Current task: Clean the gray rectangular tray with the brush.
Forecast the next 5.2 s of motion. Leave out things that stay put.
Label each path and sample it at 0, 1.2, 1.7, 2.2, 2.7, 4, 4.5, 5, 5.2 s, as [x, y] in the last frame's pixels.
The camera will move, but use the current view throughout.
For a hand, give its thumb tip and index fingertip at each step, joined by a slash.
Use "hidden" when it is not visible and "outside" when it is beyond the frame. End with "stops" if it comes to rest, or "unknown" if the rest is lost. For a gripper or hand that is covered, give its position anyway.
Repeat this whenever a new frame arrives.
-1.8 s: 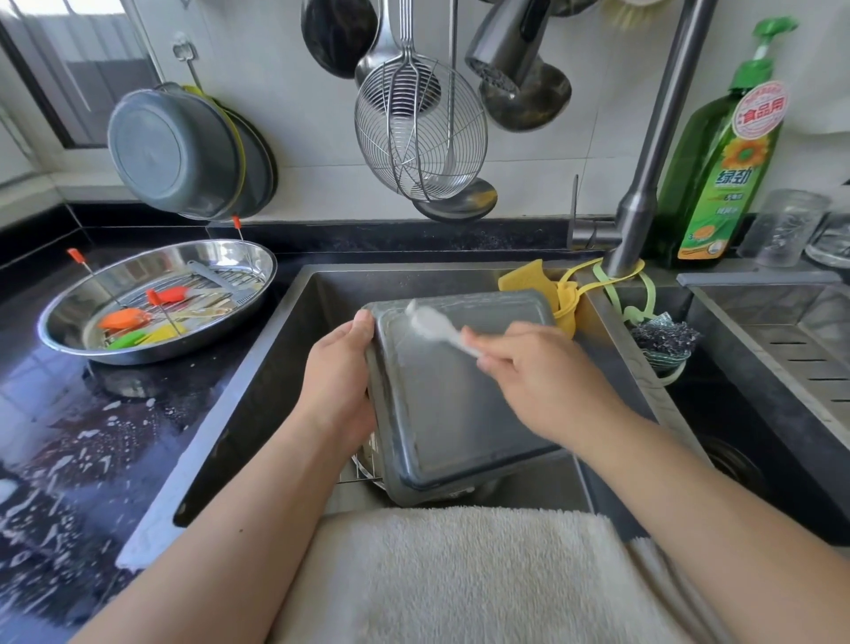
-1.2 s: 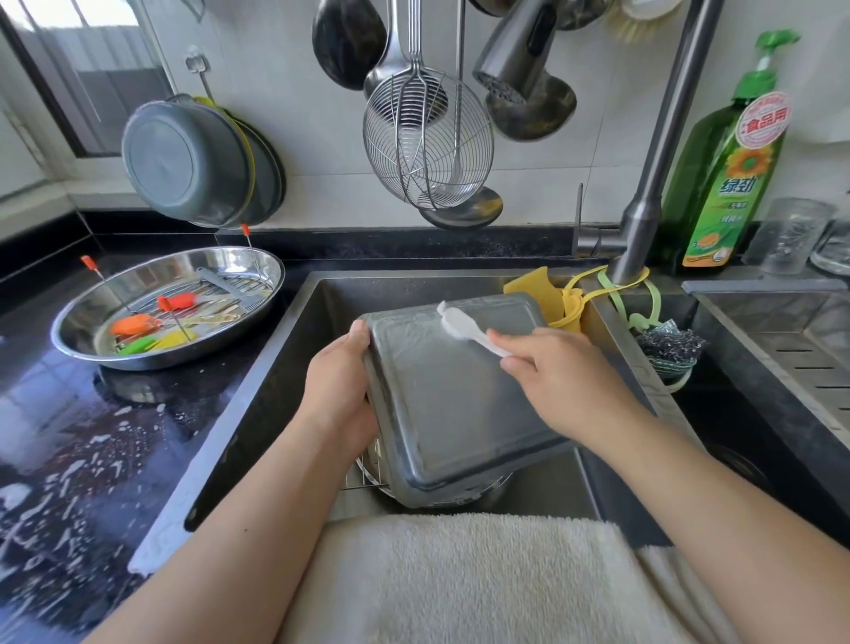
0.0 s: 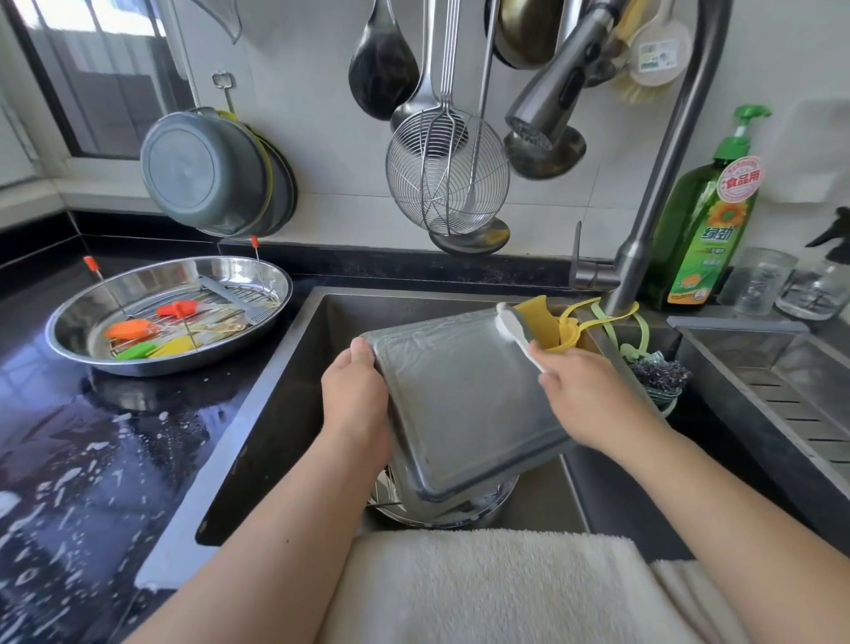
gray rectangular tray: [465, 398] [452, 390] [435, 384] [455, 380] [452, 379] [449, 366] [459, 375] [460, 383] [464, 383]
small white brush: [519, 336] [430, 385] [431, 383] [434, 377] [435, 366] [452, 372] [443, 368] [459, 365] [482, 341]
left hand: [360, 343]/[389, 351] [364, 343]/[390, 348] [391, 341]/[413, 346] [389, 328]/[433, 344] [399, 336]/[441, 334] [374, 323]/[417, 317] [379, 328]/[426, 331] [388, 331]/[431, 336] [387, 331]/[427, 334]
right hand: [548, 365]/[530, 333] [478, 399]/[446, 371] [480, 408]/[448, 376] [481, 404]/[447, 372] [480, 393]/[449, 360] [498, 394]/[466, 363] [489, 393]/[458, 362] [499, 399]/[470, 364] [511, 373]/[484, 342]

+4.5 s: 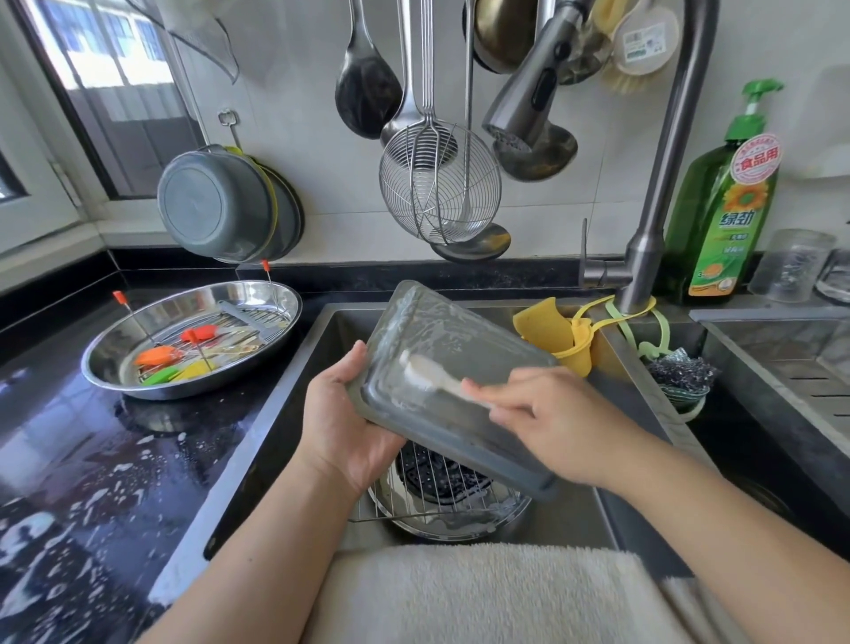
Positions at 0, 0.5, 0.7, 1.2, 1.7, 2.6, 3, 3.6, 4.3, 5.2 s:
gray rectangular tray: [458, 385] [460, 393] [465, 393] [455, 370] [445, 357] [450, 339] [447, 336] [430, 341] [413, 349] [455, 383]
small white brush: [441, 378] [457, 375] [481, 349] [435, 423] [444, 408] [410, 348] [409, 382] [435, 393] [490, 381] [421, 390]
left hand: [375, 342]/[424, 342] [385, 345]/[429, 347] [384, 345]/[426, 345] [372, 343]/[426, 345] [373, 338]/[435, 340] [371, 329]/[446, 332] [332, 328]/[418, 319] [332, 336]/[398, 339] [301, 347]/[354, 338] [349, 341]/[410, 343]
right hand: [489, 402]/[456, 372] [500, 408]/[468, 374] [513, 380]/[483, 350] [486, 429]/[443, 399] [492, 421]/[452, 393] [456, 392]/[423, 354] [467, 417]/[427, 382] [479, 403]/[461, 392] [537, 397]/[509, 377] [469, 408]/[443, 386]

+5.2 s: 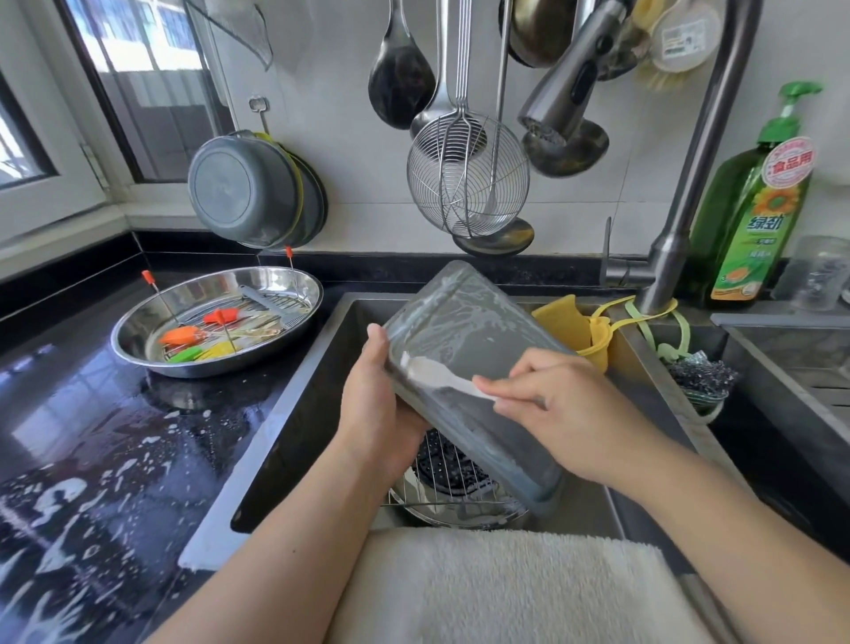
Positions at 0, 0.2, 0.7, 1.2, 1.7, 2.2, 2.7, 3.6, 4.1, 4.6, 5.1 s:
gray rectangular tray: [475, 374] [462, 366] [469, 378] [466, 384] [454, 387] [440, 373] [427, 359] [397, 333] [389, 330] [408, 336] [391, 326]
small white brush: [445, 378] [501, 439] [455, 396] [485, 351] [472, 380] [494, 364] [451, 413] [502, 381] [457, 389] [448, 401] [543, 343]
left hand: [373, 328]/[431, 334] [353, 325]/[403, 324] [369, 324]/[427, 325] [355, 327]/[415, 326] [343, 330]/[401, 331] [328, 335]/[378, 333] [308, 339]/[358, 331] [272, 335]/[322, 317] [263, 345]/[309, 321] [293, 350]/[326, 331] [271, 343]/[312, 318]
right hand: [491, 399]/[466, 376] [545, 443]/[517, 428] [496, 414]/[473, 398] [523, 376]/[503, 352] [509, 400]/[486, 379] [526, 381]/[506, 364] [490, 431]/[467, 419] [542, 398]/[517, 377] [501, 405]/[474, 383] [489, 410]/[468, 394] [580, 370]/[559, 349]

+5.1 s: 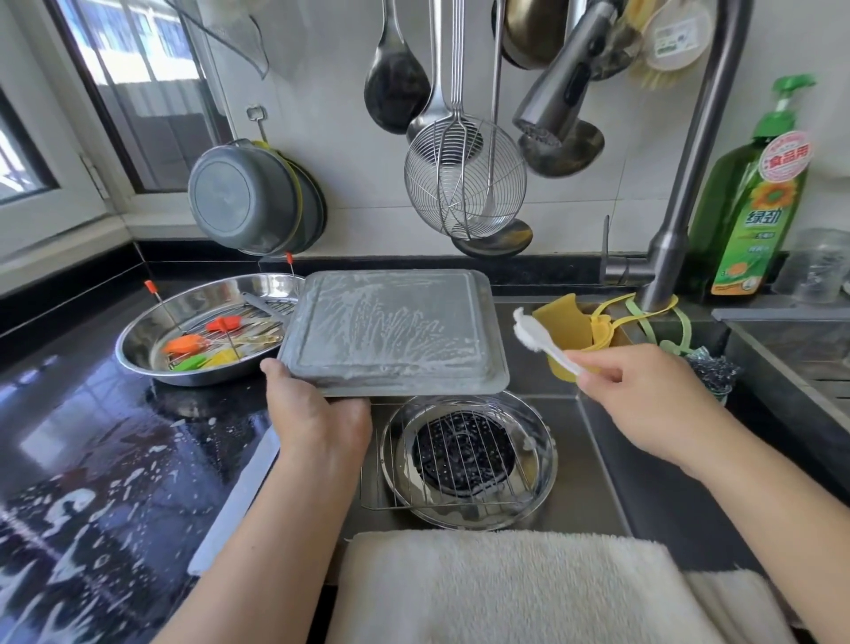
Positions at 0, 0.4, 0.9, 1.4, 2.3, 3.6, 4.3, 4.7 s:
gray rectangular tray: [393, 329] [401, 322] [401, 326] [451, 354] [442, 353] [421, 346] [425, 348] [433, 352]
small white brush: [545, 343] [520, 367] [515, 381] [580, 341] [550, 322] [508, 377] [519, 383] [562, 322]
left hand: [274, 350]/[314, 324] [309, 335]/[336, 316] [310, 338]/[339, 317] [351, 326]/[387, 314] [344, 333]/[376, 324] [318, 348]/[348, 336] [318, 351]/[349, 335] [324, 332]/[356, 320]
right hand: [582, 369]/[560, 348] [543, 392]/[524, 378] [541, 405]/[539, 425] [594, 368]/[591, 385] [576, 358]/[563, 324] [556, 401]/[526, 382] [573, 406]/[542, 385] [599, 350]/[576, 325]

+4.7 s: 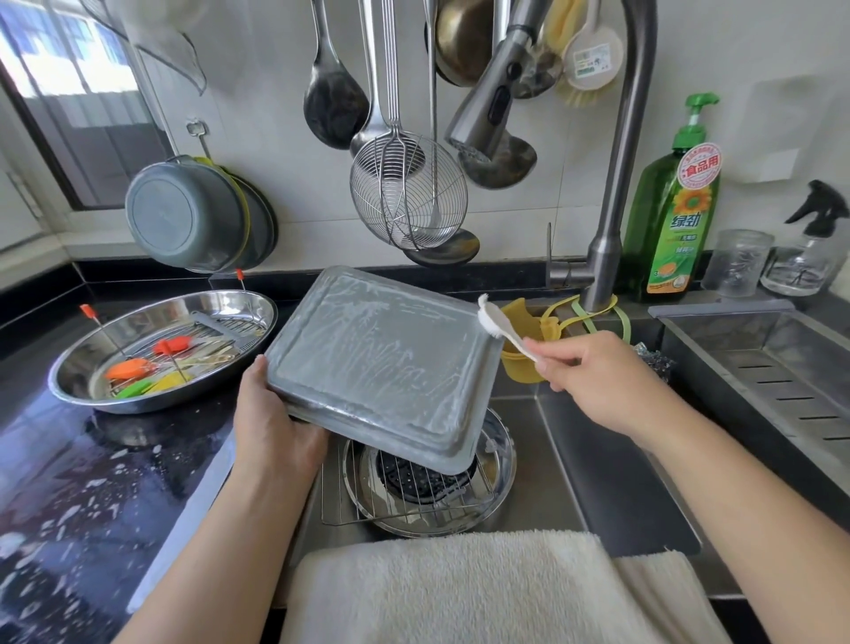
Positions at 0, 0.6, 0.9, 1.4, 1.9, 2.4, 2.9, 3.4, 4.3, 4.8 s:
gray rectangular tray: [385, 364] [385, 368] [400, 376] [383, 372] [384, 371] [393, 369] [387, 371] [412, 377] [419, 376] [433, 391]
small white brush: [505, 328] [481, 357] [505, 343] [458, 383] [487, 354] [437, 382] [474, 345] [433, 362] [482, 343] [482, 323]
left hand: [272, 350]/[307, 336] [276, 345]/[307, 335] [286, 340]/[322, 331] [272, 349]/[302, 336] [276, 350]/[302, 339] [284, 343]/[311, 334] [287, 344]/[319, 334] [309, 341]/[339, 331] [320, 334]/[347, 328] [335, 334]/[363, 329]
right hand: [539, 353]/[519, 330] [517, 377]/[494, 359] [535, 365]/[515, 345] [499, 399]/[472, 388] [519, 377]/[497, 360] [476, 407]/[452, 389] [504, 367]/[483, 348] [466, 388]/[443, 360] [511, 369]/[492, 342] [506, 357]/[494, 322]

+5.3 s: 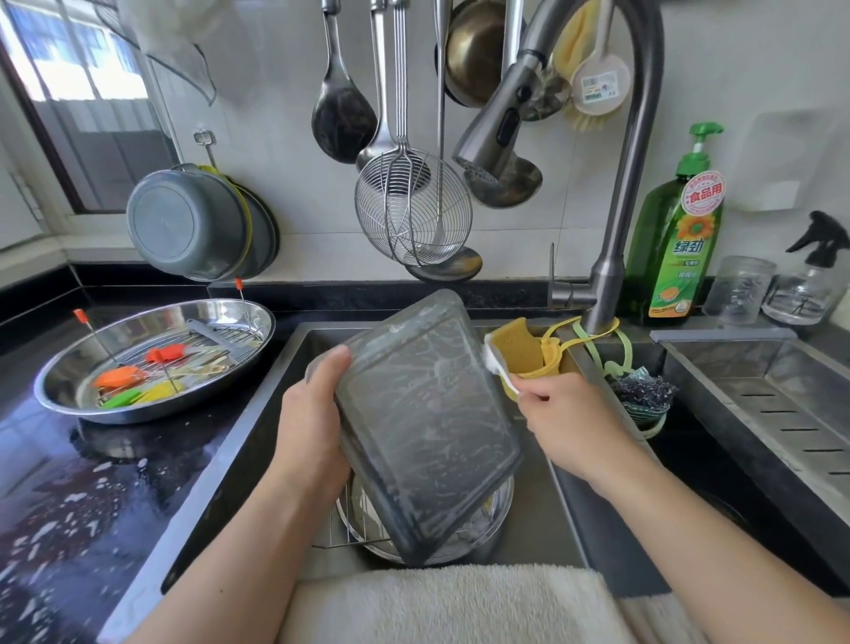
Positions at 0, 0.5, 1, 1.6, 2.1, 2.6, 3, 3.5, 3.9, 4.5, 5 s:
gray rectangular tray: [422, 422] [429, 419] [444, 435] [384, 395] [370, 379] [342, 374] [343, 375] [400, 385] [446, 434] [437, 435] [444, 447]
small white brush: [499, 365] [499, 349] [506, 329] [522, 391] [493, 402] [467, 445] [464, 441] [480, 368] [495, 327] [423, 383] [486, 360]
left hand: [349, 347]/[371, 343] [353, 351]/[372, 349] [359, 358]/[380, 352] [275, 347]/[297, 340] [267, 365]/[297, 357] [246, 374]/[268, 368] [244, 375]/[265, 371] [296, 352]/[330, 343] [364, 360]/[396, 358] [370, 356]/[417, 370] [418, 380]/[445, 411]
right hand: [528, 387]/[503, 372] [522, 378]/[502, 355] [531, 370]/[522, 329] [556, 412]/[531, 397] [526, 420]/[503, 406] [501, 462]/[477, 446] [494, 461]/[468, 444] [508, 404]/[490, 374] [518, 366]/[507, 332] [460, 419]/[438, 379] [515, 388]/[495, 362]

